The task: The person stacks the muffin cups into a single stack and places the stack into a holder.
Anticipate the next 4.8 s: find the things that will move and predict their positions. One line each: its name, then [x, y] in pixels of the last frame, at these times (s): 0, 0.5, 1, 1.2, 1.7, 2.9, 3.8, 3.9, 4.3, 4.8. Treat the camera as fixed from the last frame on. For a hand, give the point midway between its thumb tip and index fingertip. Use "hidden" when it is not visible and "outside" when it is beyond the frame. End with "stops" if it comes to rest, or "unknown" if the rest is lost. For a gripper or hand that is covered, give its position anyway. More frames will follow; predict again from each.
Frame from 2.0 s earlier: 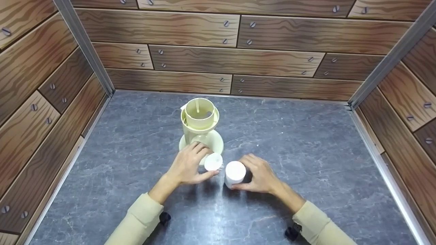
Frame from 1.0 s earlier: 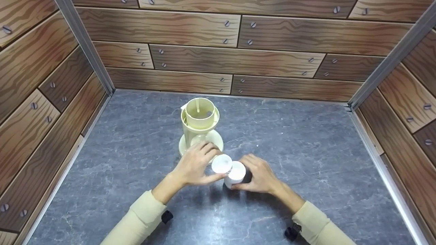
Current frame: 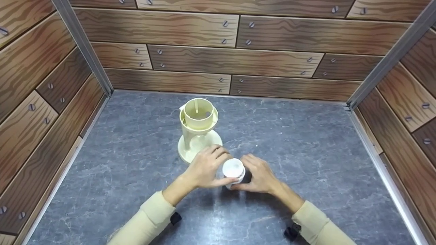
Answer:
white paper muffin cup: [233, 169] [235, 170] [236, 171] [236, 171] [235, 171] [234, 171] [232, 169] [232, 168] [230, 165] [231, 157]
stack of white muffin cups: [235, 177] [235, 175] [235, 176] [235, 176] [235, 175] [234, 175] [232, 173] [232, 172] [230, 169] [231, 162]
left hand: [241, 171] [242, 172] [243, 173] [243, 173] [242, 173] [241, 174] [239, 172] [238, 171] [235, 168] [233, 164]
right hand: [238, 179] [238, 178] [238, 179] [239, 178] [238, 178] [239, 180] [237, 178] [237, 178] [234, 173] [235, 167]

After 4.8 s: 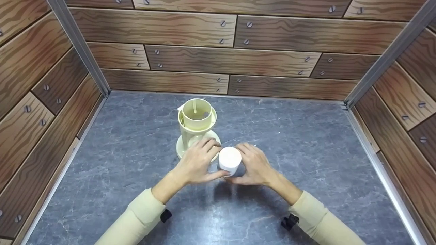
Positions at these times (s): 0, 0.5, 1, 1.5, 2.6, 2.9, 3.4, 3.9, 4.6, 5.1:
white paper muffin cup: [230, 157] [227, 151] [223, 144] [219, 134] [206, 103] [201, 96] [200, 95] [200, 96] stops
stack of white muffin cups: [230, 162] [226, 155] [223, 149] [218, 138] [206, 107] [201, 102] [200, 99] stops
left hand: [232, 164] [230, 158] [225, 152] [221, 141] [207, 114] [204, 109] [202, 107] [202, 108] stops
right hand: [234, 168] [231, 161] [227, 155] [224, 145] [212, 116] [209, 110] [206, 108] [206, 110] stops

